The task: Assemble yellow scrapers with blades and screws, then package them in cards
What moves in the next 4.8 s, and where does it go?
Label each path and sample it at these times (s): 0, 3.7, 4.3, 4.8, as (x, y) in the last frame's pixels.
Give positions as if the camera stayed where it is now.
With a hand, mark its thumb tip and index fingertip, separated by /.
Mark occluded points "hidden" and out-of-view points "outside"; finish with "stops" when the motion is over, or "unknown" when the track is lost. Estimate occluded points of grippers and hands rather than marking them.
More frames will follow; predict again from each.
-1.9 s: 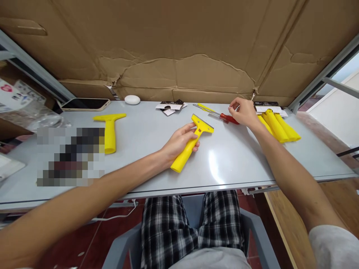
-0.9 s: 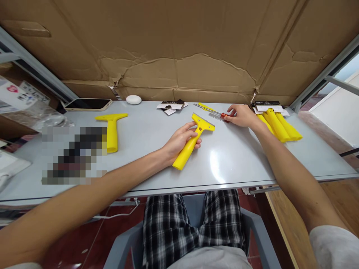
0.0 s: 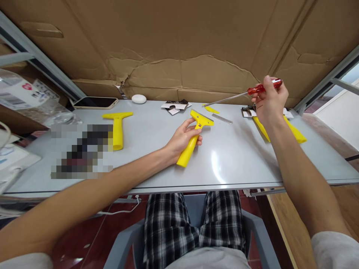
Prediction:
red-handled screwdriver: (249, 92) (238, 95) stops
right hand: (264, 74)/(264, 80) (276, 82)/(280, 66) (268, 87)/(280, 76) (269, 85)/(282, 73)

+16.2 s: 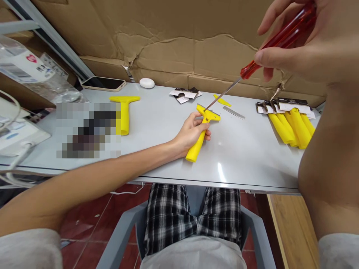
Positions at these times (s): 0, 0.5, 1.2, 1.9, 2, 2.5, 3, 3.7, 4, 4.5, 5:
yellow plastic scraper: (200, 137) (200, 133) (200, 131) (211, 137) stops
red-handled screwdriver: (248, 70) (263, 80) (240, 105) (238, 108) stops
left hand: (209, 124)/(206, 116) (210, 123)/(206, 111) (208, 118)/(201, 101) (204, 121)/(201, 118) (204, 120)/(201, 117) (193, 116)/(193, 113) (191, 122)/(192, 116) (193, 122)/(191, 111) (195, 124)/(193, 112) stops
right hand: (250, 63)/(255, 37) (268, 70)/(284, 71) (241, 112)/(246, 105) (240, 113)/(240, 110) (239, 111)/(239, 108) (230, 121)/(227, 123) (228, 127)/(224, 124) (225, 127)/(223, 122) (220, 132)/(224, 117) stops

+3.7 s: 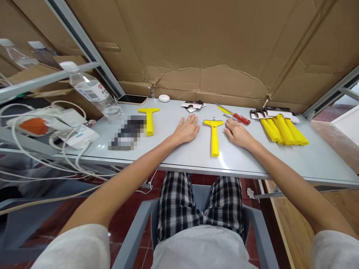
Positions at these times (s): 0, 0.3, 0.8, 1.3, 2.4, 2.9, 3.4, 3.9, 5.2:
yellow plastic scraper: (214, 137) (214, 137) (214, 137) (214, 137) (214, 137) (214, 137) (214, 137) (214, 137) (211, 130)
black and white packaging card: (191, 106) (191, 106) (191, 106) (191, 106) (194, 107) (191, 106) (209, 104) (222, 113) (219, 154)
left hand: (199, 126)/(197, 118) (200, 128)/(198, 119) (201, 129)/(198, 119) (201, 129)/(199, 119) (191, 111)/(195, 106) (189, 108)/(187, 103) (204, 107)/(201, 102) (209, 119)/(205, 112) (203, 120)/(204, 120)
right hand: (225, 129)/(223, 126) (221, 133)/(224, 123) (220, 134)/(223, 123) (220, 134)/(223, 123) (225, 130)/(224, 132) (225, 131)/(224, 133) (224, 125)/(225, 120) (226, 122)/(232, 127) (228, 160)/(229, 155)

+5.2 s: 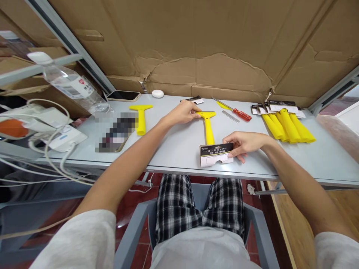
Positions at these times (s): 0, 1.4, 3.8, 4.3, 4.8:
black and white packaging card: (217, 155) (215, 148) (218, 142) (215, 137) (215, 134)
left hand: (200, 117)/(201, 117) (202, 122)/(202, 118) (204, 121)/(201, 119) (203, 121)/(202, 120) (214, 125)/(218, 119)
right hand: (227, 162)/(228, 156) (223, 150)/(226, 148) (226, 150)/(227, 141) (223, 144)/(228, 135) (224, 130)/(228, 127)

